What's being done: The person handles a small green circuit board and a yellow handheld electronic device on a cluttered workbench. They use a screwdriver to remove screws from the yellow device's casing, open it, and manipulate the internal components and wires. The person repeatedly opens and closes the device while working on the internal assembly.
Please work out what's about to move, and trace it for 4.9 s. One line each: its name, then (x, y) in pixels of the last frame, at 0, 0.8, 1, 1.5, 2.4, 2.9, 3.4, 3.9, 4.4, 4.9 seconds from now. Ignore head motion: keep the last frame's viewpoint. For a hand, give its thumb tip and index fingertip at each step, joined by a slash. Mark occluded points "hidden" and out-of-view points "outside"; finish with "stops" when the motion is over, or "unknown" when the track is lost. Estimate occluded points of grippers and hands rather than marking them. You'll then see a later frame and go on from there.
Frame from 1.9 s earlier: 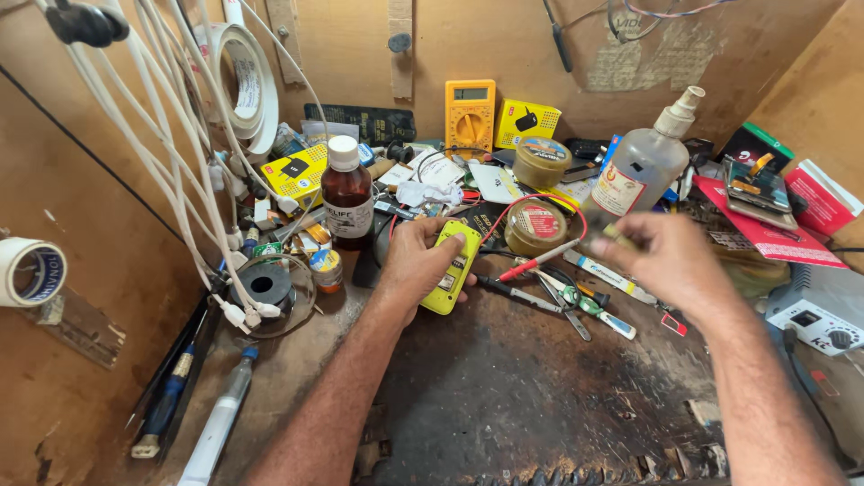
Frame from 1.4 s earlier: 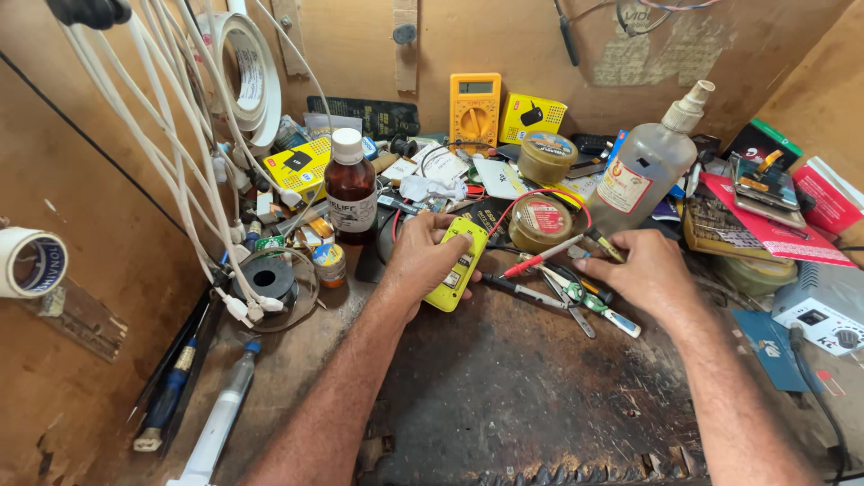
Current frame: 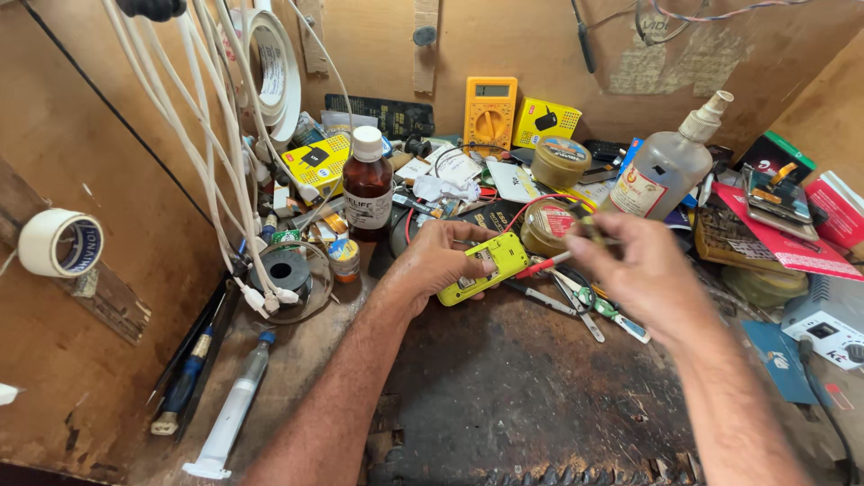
olive screwdriver with black cap: (594, 236) (524, 235) (522, 236) (522, 239) (554, 227) (552, 213) (555, 218) (540, 227) stops
right hand: (570, 247)/(570, 237) (504, 238)/(512, 231) (501, 241)/(508, 233) (497, 242)/(506, 235) (552, 202)/(543, 199) (546, 208)/(550, 203) (541, 217)/(585, 165) (531, 229)/(562, 181) stops

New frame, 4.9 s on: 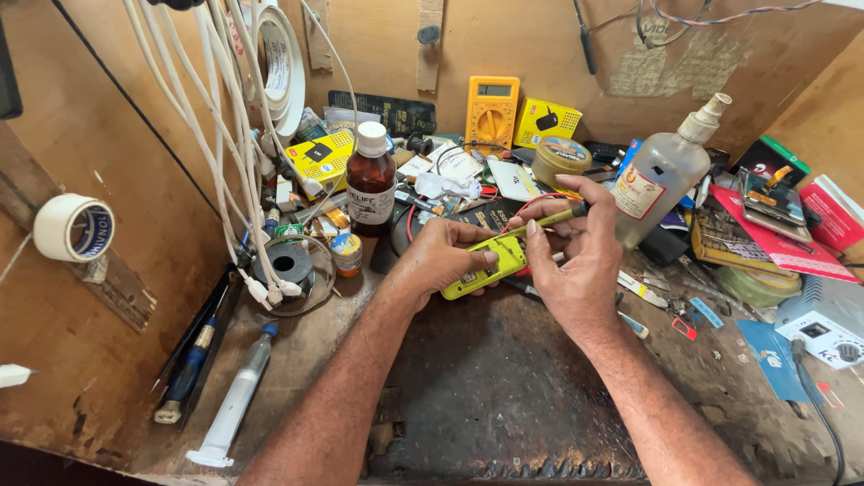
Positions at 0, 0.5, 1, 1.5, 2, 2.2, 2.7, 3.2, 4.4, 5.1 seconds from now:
olive screwdriver with black cap: (541, 223) (539, 224) (530, 219) (518, 215) (519, 216) (518, 214) (522, 214) (521, 217) (514, 222) (513, 225)
right hand: (531, 225)/(561, 178) (519, 221)/(546, 186) (527, 219)/(550, 202) (515, 215)/(538, 196) (511, 215)/(537, 202) (513, 226)/(524, 201) (518, 221)/(530, 205) (510, 218)/(531, 206) (505, 224)/(520, 211) (504, 227)/(523, 214)

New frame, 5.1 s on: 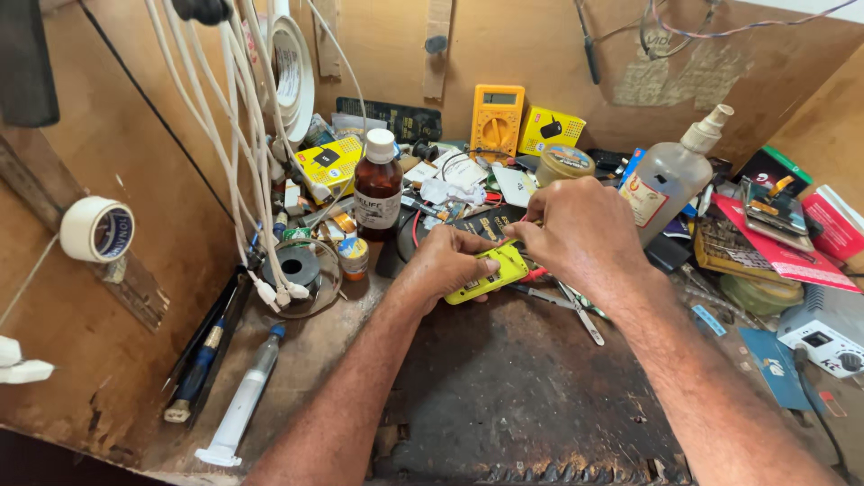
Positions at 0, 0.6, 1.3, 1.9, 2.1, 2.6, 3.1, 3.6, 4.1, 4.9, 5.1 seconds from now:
yellow mobile phone: (486, 274) (486, 276) (486, 273) (491, 274) (489, 273) (484, 250) (486, 246) (493, 245) (492, 256) (501, 266) (504, 268)
olive screwdriver with black cap: (521, 234) (522, 237) (531, 228) (544, 217) (550, 207) (667, 198) (644, 265) (630, 272) (636, 268) (614, 242) (578, 235)
left hand: (497, 267)/(499, 253) (498, 270)/(502, 253) (495, 268)/(499, 253) (500, 265)/(503, 254) (499, 265)/(501, 253) (489, 231)/(485, 228) (491, 222)/(491, 225) (497, 224)/(495, 231) (493, 252)/(482, 223) (494, 253)/(497, 240) (497, 256)/(501, 240)
right hand: (512, 235)/(532, 223) (517, 234)/(534, 220) (520, 236)/(538, 226) (518, 215)/(559, 176) (538, 196)/(557, 185) (663, 184)/(646, 200) (618, 279)/(630, 272) (605, 289)/(617, 277) (624, 265)/(628, 265) (590, 251)/(586, 245) (552, 243)/(548, 245)

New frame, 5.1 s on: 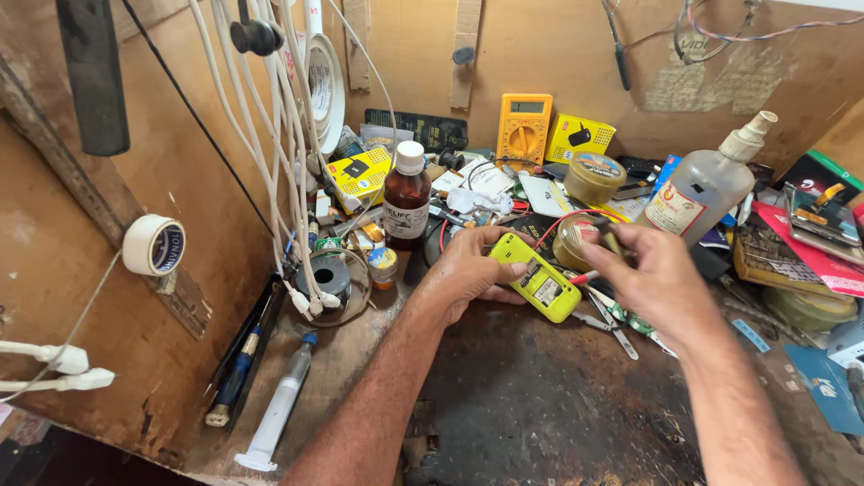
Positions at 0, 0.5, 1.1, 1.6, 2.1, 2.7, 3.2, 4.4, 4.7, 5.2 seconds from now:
yellow mobile phone: (535, 277) (542, 287) (540, 285) (528, 290) stops
olive screwdriver with black cap: (612, 244) (545, 232) (564, 227) (570, 223) (568, 227) (551, 234) (543, 224) (554, 220) stops
right hand: (585, 253)/(581, 254) (526, 240)/(532, 238) (543, 228)/(537, 226) (552, 223)/(548, 207) (569, 218)/(593, 198) (540, 227)/(561, 207) (522, 228)/(546, 207) (527, 219)/(557, 199) stops

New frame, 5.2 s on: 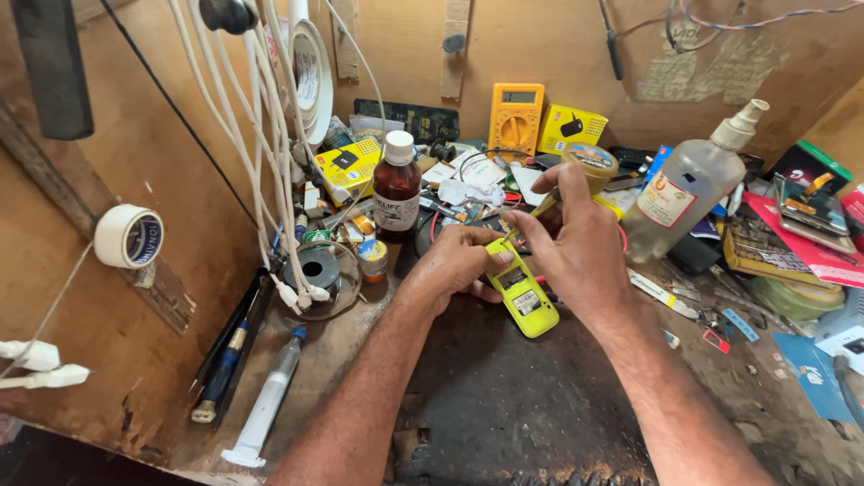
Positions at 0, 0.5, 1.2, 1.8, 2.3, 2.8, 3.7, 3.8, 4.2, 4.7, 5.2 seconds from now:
olive screwdriver with black cap: (539, 211) (534, 213) (537, 216) (533, 209) (534, 214) (533, 211) (526, 206) (524, 207) (524, 207) (519, 211) (528, 210)
right hand: (515, 214)/(544, 189) (519, 220)/(535, 184) (514, 217)/(540, 182) (514, 216)/(534, 190) (516, 218)/(539, 196) (525, 221)/(538, 185) (513, 218)/(526, 182) (509, 219)/(523, 185) (510, 221)/(523, 185) (502, 220)/(517, 187) (500, 218)/(529, 188)

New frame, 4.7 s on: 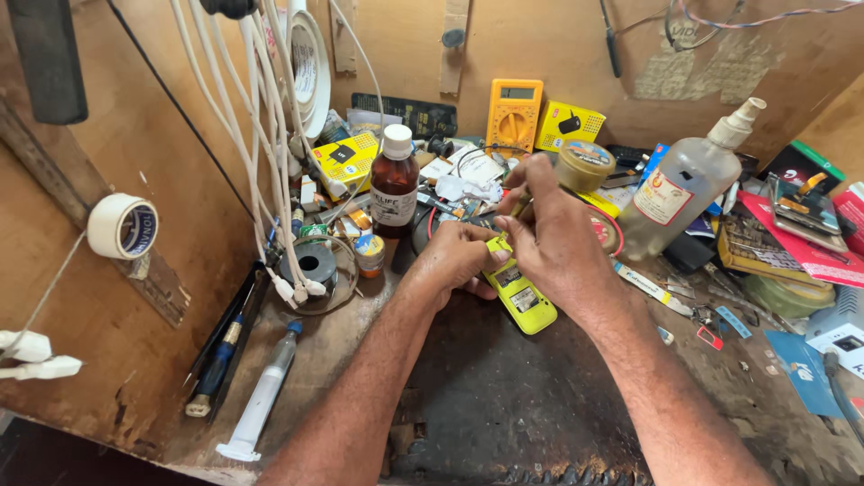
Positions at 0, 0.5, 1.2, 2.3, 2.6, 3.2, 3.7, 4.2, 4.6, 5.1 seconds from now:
olive screwdriver with black cap: (517, 207) (525, 206) (533, 208) (533, 209) (530, 207) (529, 204) (526, 207) (535, 209) stops
right hand: (499, 216)/(515, 183) (498, 214)/(527, 184) (497, 210)/(538, 190) (509, 215)/(540, 188) (508, 211)/(537, 191) (502, 208)/(532, 185) (509, 217)/(535, 187) (502, 211)/(545, 190) stops

